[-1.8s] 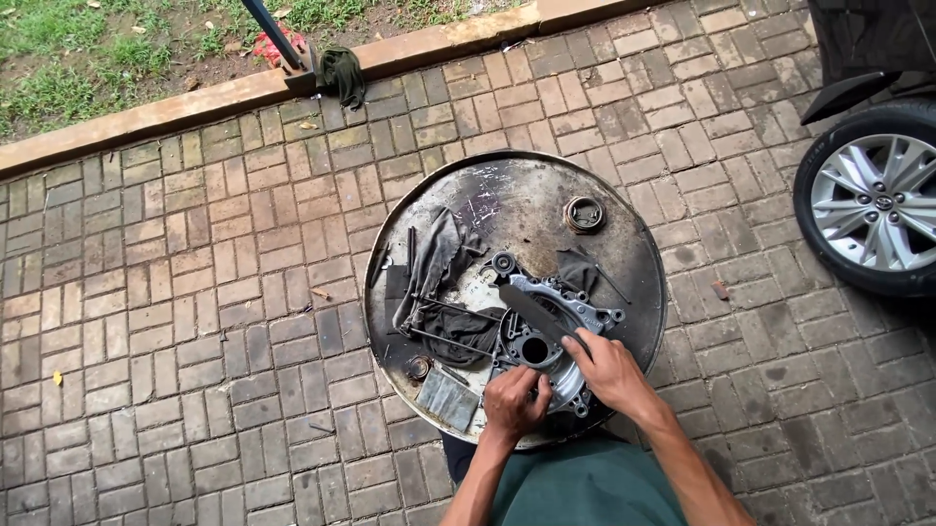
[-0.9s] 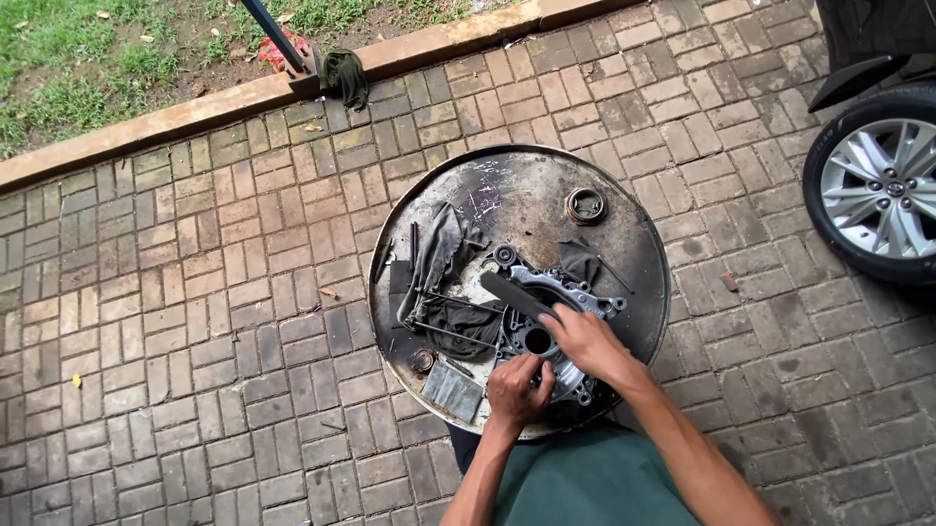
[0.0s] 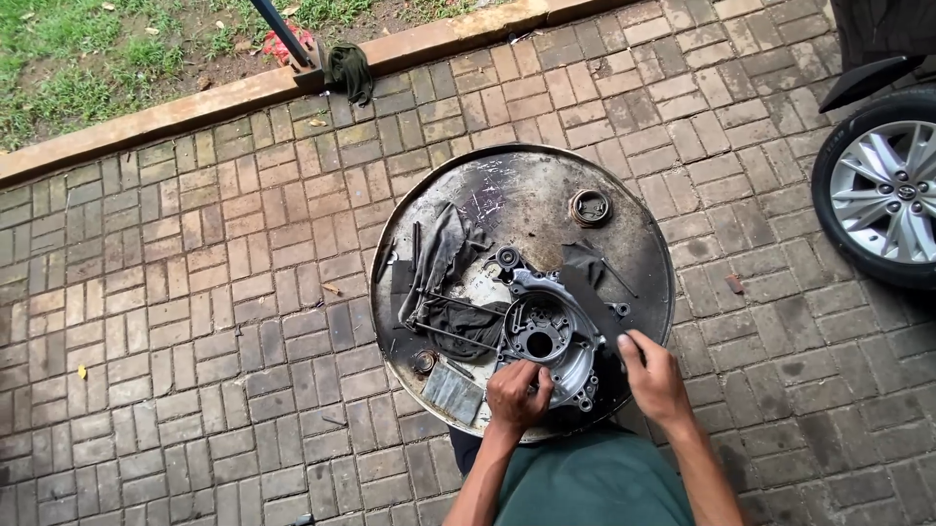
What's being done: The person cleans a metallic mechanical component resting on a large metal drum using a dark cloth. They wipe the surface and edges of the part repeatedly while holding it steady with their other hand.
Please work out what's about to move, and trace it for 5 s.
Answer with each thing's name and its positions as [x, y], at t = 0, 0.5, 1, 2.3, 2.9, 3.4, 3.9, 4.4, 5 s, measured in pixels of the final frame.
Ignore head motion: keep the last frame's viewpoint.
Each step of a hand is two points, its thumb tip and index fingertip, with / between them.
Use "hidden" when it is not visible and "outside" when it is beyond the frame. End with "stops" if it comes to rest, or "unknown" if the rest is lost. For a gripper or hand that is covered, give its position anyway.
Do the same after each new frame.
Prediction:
dark flat metal file: [592, 307] [576, 288] [527, 284] [542, 299] [557, 302] [524, 284] [499, 271] [531, 289] [541, 294]
right hand: [621, 337]/[627, 363] [600, 321]/[595, 280] [555, 317]/[540, 279] [567, 335]/[551, 297] [585, 340]/[569, 300] [549, 317]/[534, 280] [525, 298]/[509, 262] [558, 321]/[543, 283] [570, 330]/[555, 288]

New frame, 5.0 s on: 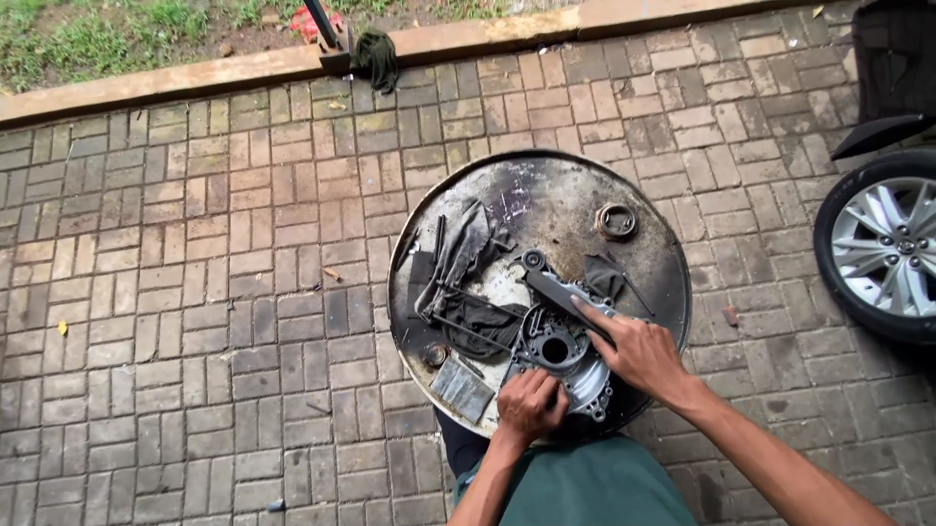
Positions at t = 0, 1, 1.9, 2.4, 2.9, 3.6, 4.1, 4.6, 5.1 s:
dark flat metal file: [565, 300] [528, 267] [557, 298] [540, 284] [528, 277] [555, 300] [546, 289] [527, 276] [553, 304]
left hand: [562, 384]/[552, 394] [560, 383]/[554, 391] [561, 385]/[552, 396] [563, 383]/[554, 393] [638, 500]/[671, 464] outside [560, 381]/[561, 378] [557, 379]/[555, 382] [560, 381]/[553, 385]
right hand: [590, 338]/[580, 295] [551, 303]/[543, 263] [585, 335]/[572, 294] [565, 319]/[549, 291] [552, 308]/[536, 276] [578, 333]/[570, 292] [567, 323]/[553, 292] [548, 310]/[534, 277] [575, 340]/[561, 305]

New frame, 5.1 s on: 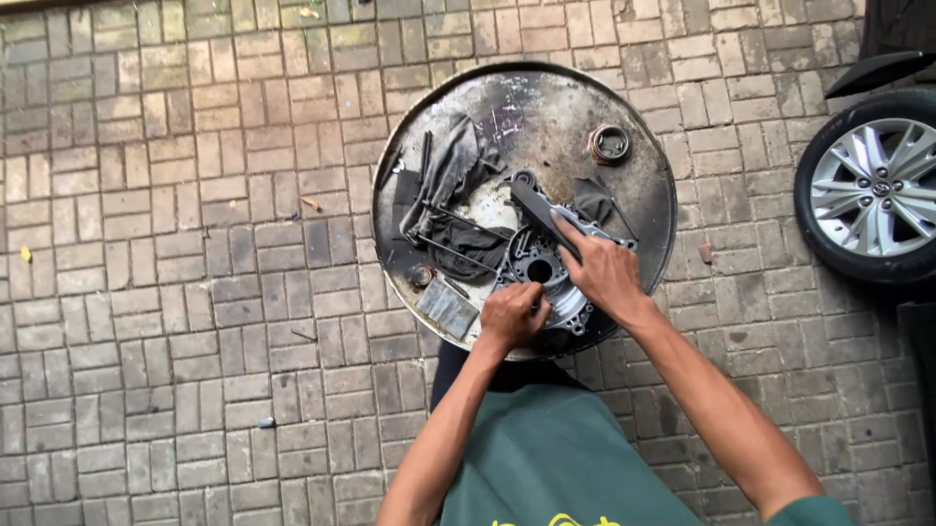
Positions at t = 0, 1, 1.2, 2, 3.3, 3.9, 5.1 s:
dark flat metal file: [544, 218] [588, 282] [556, 244] [548, 224] [539, 230] [541, 237] [524, 193]
left hand: [545, 295]/[538, 299] [541, 322]/[537, 309] [534, 330]/[540, 309] [541, 327]/[549, 304] [543, 329]/[557, 310] stops
right hand: [563, 254]/[552, 219] [585, 318]/[589, 310] [566, 255]/[575, 271] [550, 241]/[572, 267] [544, 245]/[573, 271] [545, 252]/[569, 281] [526, 204]/[546, 233]

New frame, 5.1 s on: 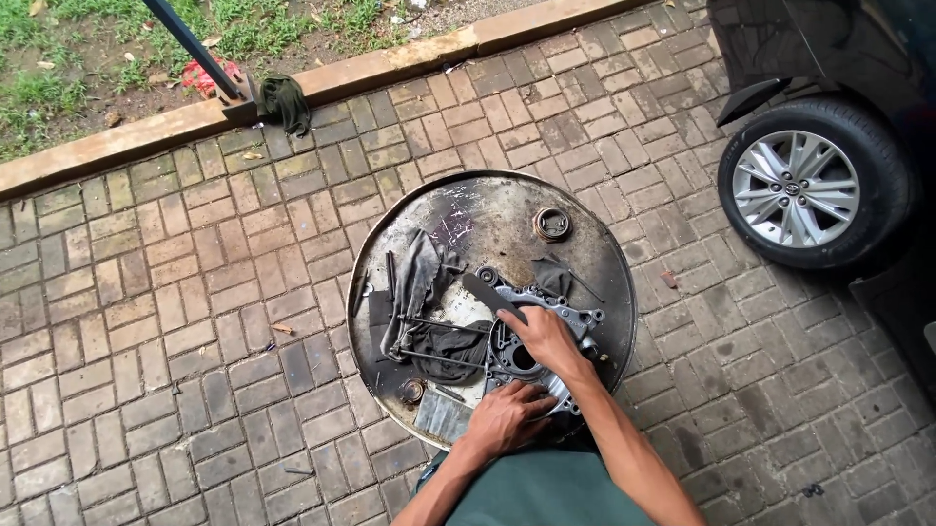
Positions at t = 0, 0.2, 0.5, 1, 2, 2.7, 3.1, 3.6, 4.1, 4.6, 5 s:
dark flat metal file: [494, 300] [519, 322] [500, 309] [519, 320] [486, 296] [485, 295] [522, 323] [499, 303] [480, 294] [504, 305] [496, 301]
right hand: [499, 311]/[524, 330] [526, 335]/[560, 353] [507, 323]/[537, 339] [525, 335]/[557, 357] [492, 310]/[523, 331] [491, 306]/[523, 322] [530, 338]/[566, 358] [510, 316]/[540, 337] [490, 310]/[516, 332] [512, 321]/[542, 344] [503, 314]/[533, 338]

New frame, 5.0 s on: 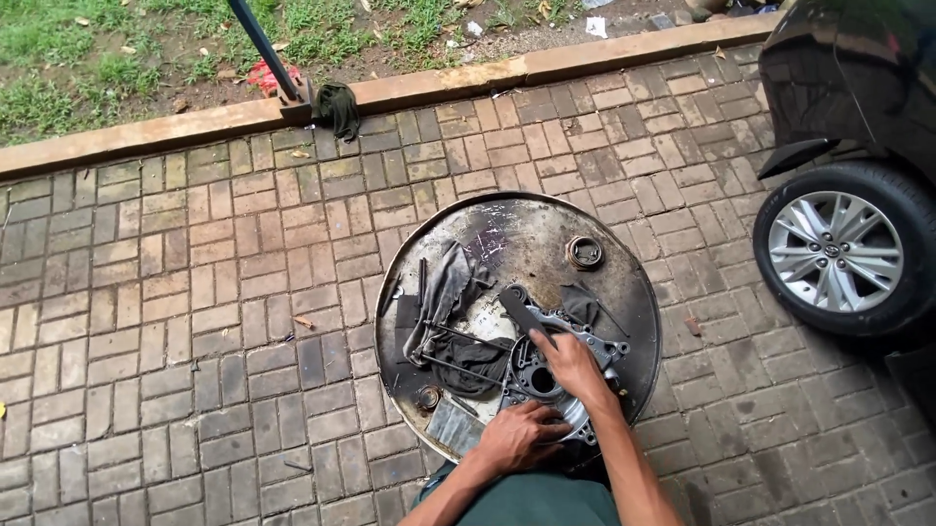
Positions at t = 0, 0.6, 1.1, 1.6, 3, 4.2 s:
dark flat metal file: [525, 319] [519, 309] [539, 370] [466, 370] [471, 379] [471, 379]
small dark gray cloth: hidden hidden hidden hidden [569, 453] [540, 328]
left hand: [563, 447]/[572, 426] [563, 446]/[572, 426] [558, 450]/[564, 435] [539, 445]/[535, 426] [560, 453]/[575, 439] [558, 456]/[576, 436]
right hand: [532, 332]/[558, 361] [530, 321]/[555, 346] [548, 389]/[562, 413] [490, 390]/[491, 376] [555, 451]/[563, 444] [550, 363]/[532, 336]

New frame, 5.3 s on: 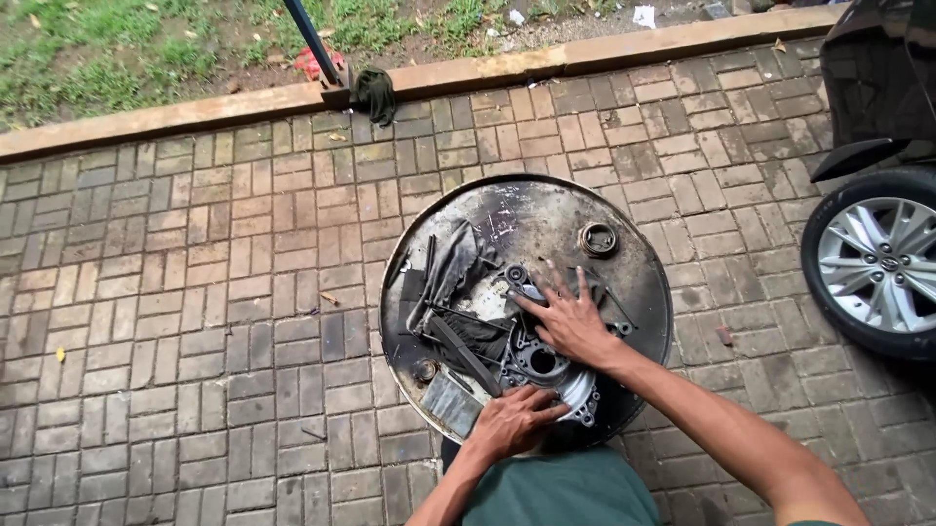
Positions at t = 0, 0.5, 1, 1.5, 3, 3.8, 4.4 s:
small dark gray cloth: [532, 295] [527, 302] [602, 315] [542, 302] [540, 303] [593, 324] [606, 406]
right hand: [534, 332]/[512, 291] [553, 307]/[517, 291] [610, 306]/[614, 307] [559, 310]/[528, 299] [569, 322]/[531, 305] [608, 346]/[581, 326] [602, 406]/[588, 397]

